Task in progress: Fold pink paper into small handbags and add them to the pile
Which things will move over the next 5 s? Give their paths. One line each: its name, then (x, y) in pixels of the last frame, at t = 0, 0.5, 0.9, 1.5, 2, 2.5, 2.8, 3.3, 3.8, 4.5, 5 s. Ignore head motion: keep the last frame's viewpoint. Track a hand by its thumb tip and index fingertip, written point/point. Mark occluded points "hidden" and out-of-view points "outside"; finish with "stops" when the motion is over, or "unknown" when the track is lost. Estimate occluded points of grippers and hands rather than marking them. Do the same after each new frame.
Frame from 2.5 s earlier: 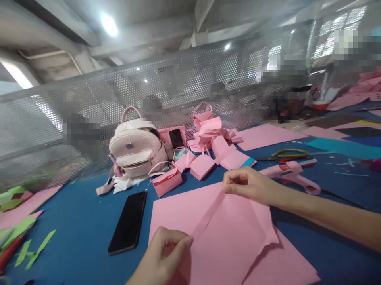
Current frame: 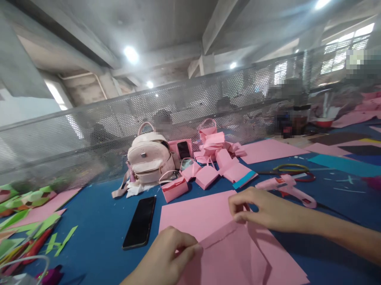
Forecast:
creased pink paper sheet: (225, 257) (224, 253) (224, 259) (232, 257) (235, 257) (238, 262) (215, 262) (215, 259) (232, 247) (223, 240) (231, 245)
left hand: (198, 245)/(181, 257) (201, 231)/(187, 244) (208, 225)/(201, 241) (180, 232)/(181, 255) (199, 222)/(195, 247) (208, 227)/(199, 246) (181, 224)/(171, 243) (179, 226)/(175, 249) (185, 204)/(188, 193) (205, 208)/(206, 201) (215, 220)/(210, 208)
right hand: (237, 215)/(245, 220) (224, 214)/(222, 218) (217, 218)/(220, 224) (235, 214)/(246, 217) (237, 215)/(247, 221) (218, 232)/(221, 236) (242, 229)/(251, 237) (252, 214)/(263, 226) (234, 218)/(237, 231) (220, 237)/(203, 201) (204, 197)/(209, 200)

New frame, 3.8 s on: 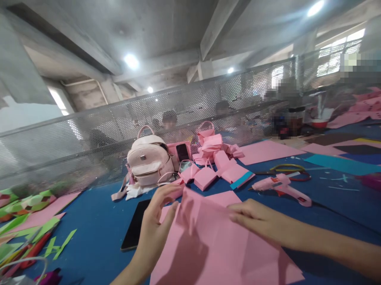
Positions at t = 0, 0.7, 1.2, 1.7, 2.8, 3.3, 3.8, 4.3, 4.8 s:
creased pink paper sheet: (225, 241) (216, 234) (226, 241) (224, 241) (229, 245) (225, 244) (219, 233) (217, 229) (216, 228)
left hand: (180, 202)/(184, 191) (199, 204)/(201, 198) (210, 216)/(205, 206) (211, 247)/(199, 247) (216, 239)/(209, 230) (205, 214)/(195, 210) (201, 209)/(197, 217) (199, 212)/(197, 219) (200, 213)/(196, 219)
right hand: (227, 214)/(232, 227) (214, 232)/(199, 198) (200, 195)/(205, 198) (205, 194)/(206, 195) (205, 200)/(205, 202) (203, 209)/(205, 214) (198, 211)/(205, 216) stops

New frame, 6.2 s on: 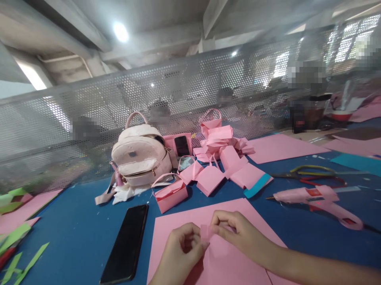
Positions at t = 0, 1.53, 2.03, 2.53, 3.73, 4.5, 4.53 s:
creased pink paper sheet: (233, 263) (224, 249) (220, 245) (218, 241) (219, 246) (217, 241) (217, 241)
narrow pink paper strip: (205, 237) (194, 232) (190, 230) (191, 236) (190, 234) (179, 240) (178, 241)
left hand: (212, 240)/(202, 244) (204, 238)/(192, 245) (197, 225)/(185, 234) (197, 225)/(191, 233) (197, 228)/(188, 236) (195, 230)/(190, 234) (196, 232)/(191, 233)

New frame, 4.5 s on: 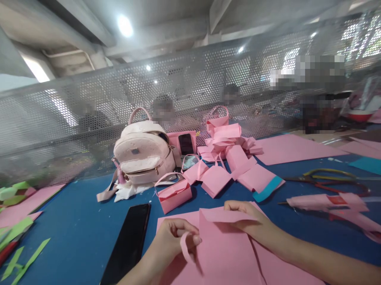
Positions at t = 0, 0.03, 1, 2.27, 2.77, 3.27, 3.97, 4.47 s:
creased pink paper sheet: (227, 250) (227, 250) (225, 241) (231, 240) (226, 232) (238, 239) (234, 243) (231, 233)
narrow pink paper strip: (185, 247) (183, 247) (195, 241) (194, 255) (193, 248) (195, 251) (196, 245) (179, 240)
left hand: (203, 236)/(196, 240) (204, 239)/(198, 239) (202, 234)/(189, 238) (209, 250)/(198, 246) (207, 244)/(195, 242) (201, 231)/(192, 237) (204, 239)/(193, 241) (199, 226)/(195, 232)
right hand: (222, 217)/(235, 222) (222, 215)/(234, 221) (221, 221)/(216, 219) (227, 210)/(239, 218) (227, 219)/(218, 213) (229, 216)/(234, 220) (228, 221)/(232, 224) (225, 213)/(231, 219)

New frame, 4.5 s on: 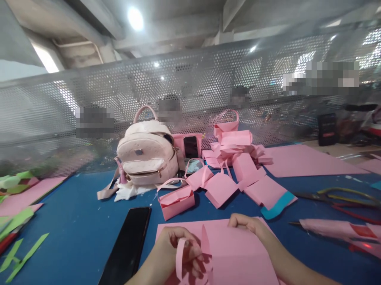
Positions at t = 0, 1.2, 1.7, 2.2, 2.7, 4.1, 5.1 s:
creased pink paper sheet: (238, 255) hidden (255, 180) stops
narrow pink paper strip: (180, 257) (187, 254) (185, 267) (192, 272) (200, 284) (210, 283) outside
left hand: (204, 245)/(198, 249) (198, 231)/(196, 249) (199, 248)/(196, 262) (200, 248)/(186, 264) (214, 273)/(194, 269) (207, 278)/(208, 244) (210, 283)/(220, 263)

